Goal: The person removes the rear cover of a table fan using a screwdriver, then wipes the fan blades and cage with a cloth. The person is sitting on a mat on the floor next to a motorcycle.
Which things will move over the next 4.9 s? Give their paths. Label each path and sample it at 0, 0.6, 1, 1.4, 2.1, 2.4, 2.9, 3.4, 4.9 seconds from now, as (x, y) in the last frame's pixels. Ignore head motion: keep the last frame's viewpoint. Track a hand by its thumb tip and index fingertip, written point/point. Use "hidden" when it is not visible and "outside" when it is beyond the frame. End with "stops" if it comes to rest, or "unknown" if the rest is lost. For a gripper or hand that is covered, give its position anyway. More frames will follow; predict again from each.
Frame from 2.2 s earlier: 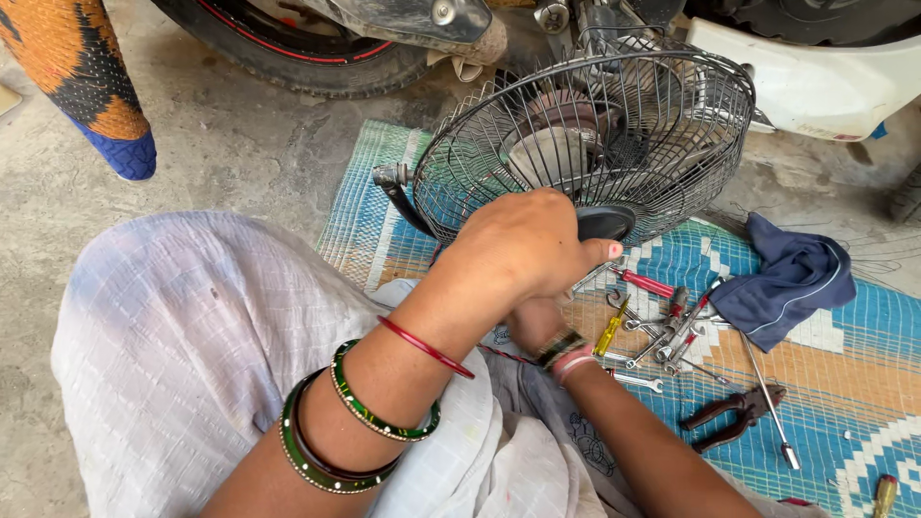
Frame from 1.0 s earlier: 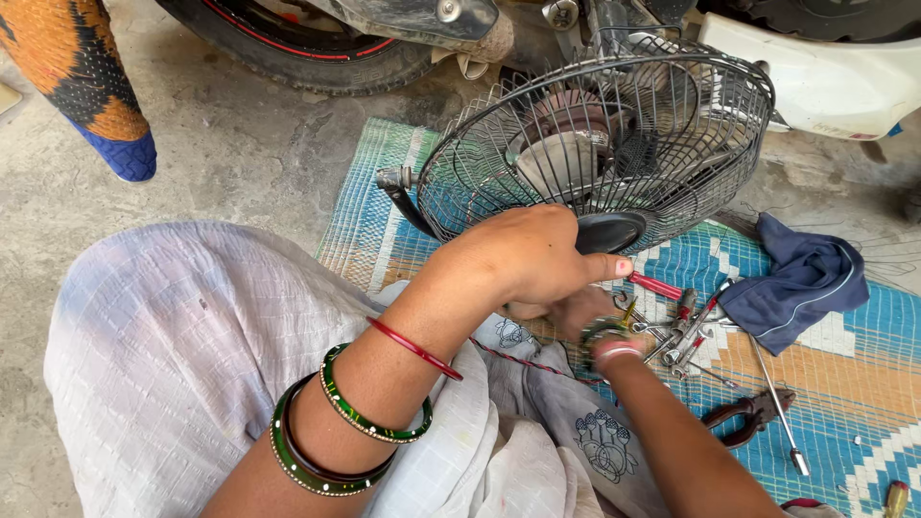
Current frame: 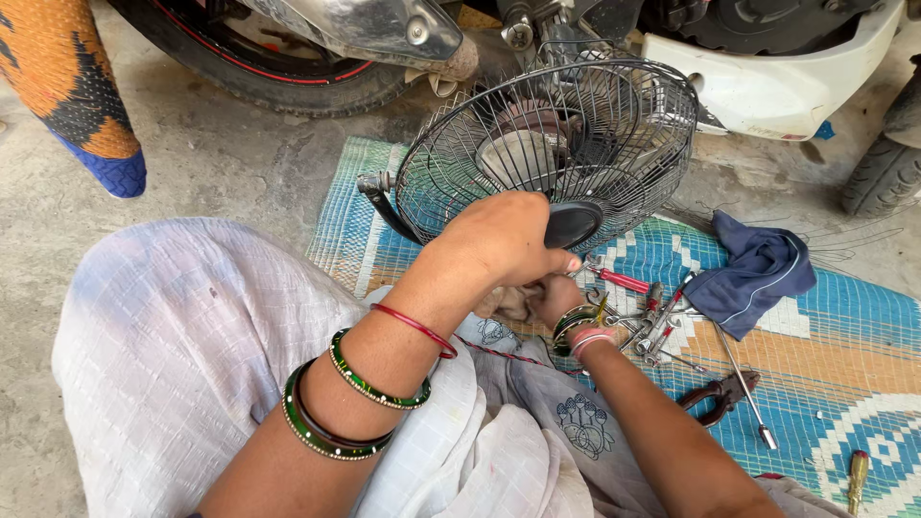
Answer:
black table fan with wire cage: (544, 158) (530, 175) (539, 182) (544, 165) (552, 165) (555, 163) (558, 158) (533, 162) (539, 174)
peach-colored cloth: (511, 302) (676, 165) (626, 136) (625, 119) (591, 96) (659, 133) (571, 103) (666, 100) (599, 34)
left hand: (575, 271)/(531, 241) (531, 260)/(556, 201) (530, 270)/(533, 210) (556, 230)/(542, 93) (543, 216)/(540, 133) (527, 219)/(536, 111) (516, 187)/(527, 119) (499, 207)/(470, 109) (490, 205)/(494, 133)
right hand: (531, 301)/(530, 291) (744, 146)/(749, 125) (574, 188)/(621, 108) (575, 169)/(593, 104) (527, 146)/(523, 119) (666, 142)/(679, 111) (567, 164)/(564, 123) (675, 138)/(682, 84) (603, 133)/(609, 79)

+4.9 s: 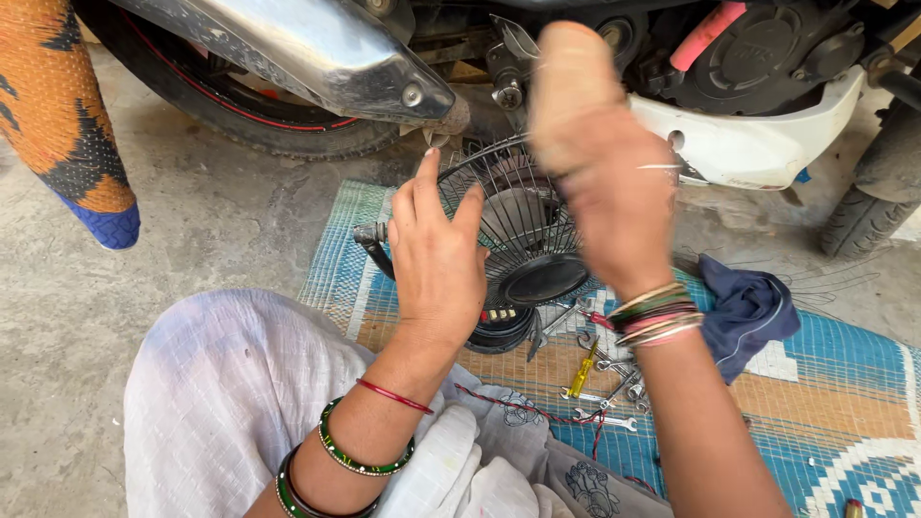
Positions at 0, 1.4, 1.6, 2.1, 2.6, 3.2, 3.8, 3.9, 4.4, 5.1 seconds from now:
black table fan with wire cage: (521, 223) (544, 219) (542, 224) (540, 219) (547, 225) (534, 220) (534, 216) (541, 218) (544, 232) (535, 210)
peach-colored cloth: (573, 94) (672, 255) (651, 278) (656, 224) (677, 265) (705, 153) (626, 135) (675, 135) (570, 159) (624, 141)
left hand: (475, 252)/(476, 186) (482, 257)/(470, 181) (480, 260)/(467, 181) (483, 258)/(472, 180) (490, 260)/(469, 175) (474, 248)/(482, 170) (511, 291)/(487, 177) (512, 294)/(487, 179) (520, 296)/(487, 181) (520, 290)/(493, 175)
right hand: (581, 184)/(584, 135) (655, 254)/(687, 228) (679, 251)/(705, 231) (665, 212)/(678, 192) (663, 253)/(650, 256) (652, 189)/(685, 160) (612, 203)/(615, 146) (647, 190)/(674, 147) (604, 197)/(609, 170) (621, 176)/(633, 156)

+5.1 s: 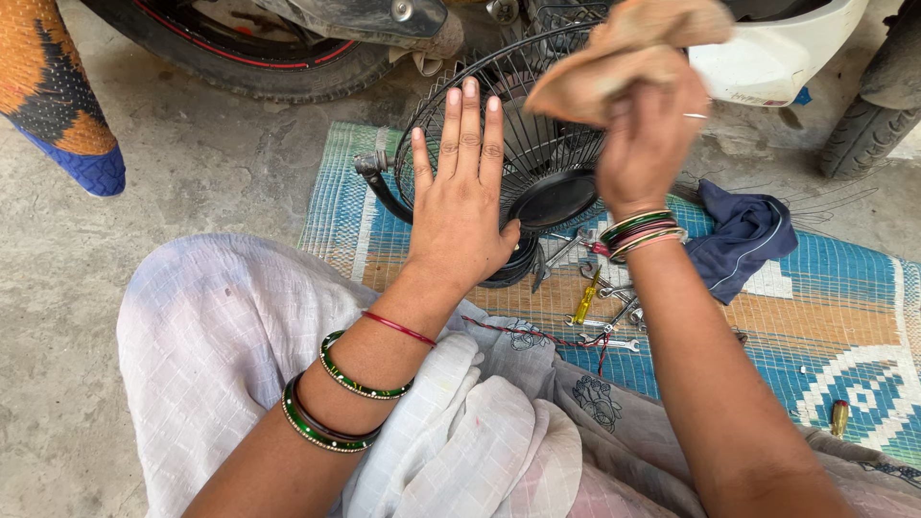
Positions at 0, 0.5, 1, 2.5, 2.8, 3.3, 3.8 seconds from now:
black table fan with wire cage: (532, 137) (530, 157) (529, 139) (534, 157) (533, 137) (536, 155) (531, 137)
peach-colored cloth: (626, 60) (583, 65) (664, 73) (571, 67) (614, 81) (574, 74) (646, 67)
left hand: (518, 226)/(487, 97) (526, 217)/(475, 93) (523, 214)/(485, 92) (526, 228)/(499, 110) (521, 223)/(507, 100) (518, 226)/(509, 106) (528, 223)/(494, 96)
right hand: (621, 101)/(635, 78) (567, 117)/(574, 77) (661, 90)/(682, 64) (576, 124)/(577, 82) (609, 111)/(623, 66) (571, 124)/(573, 90) (609, 128)/(637, 85)

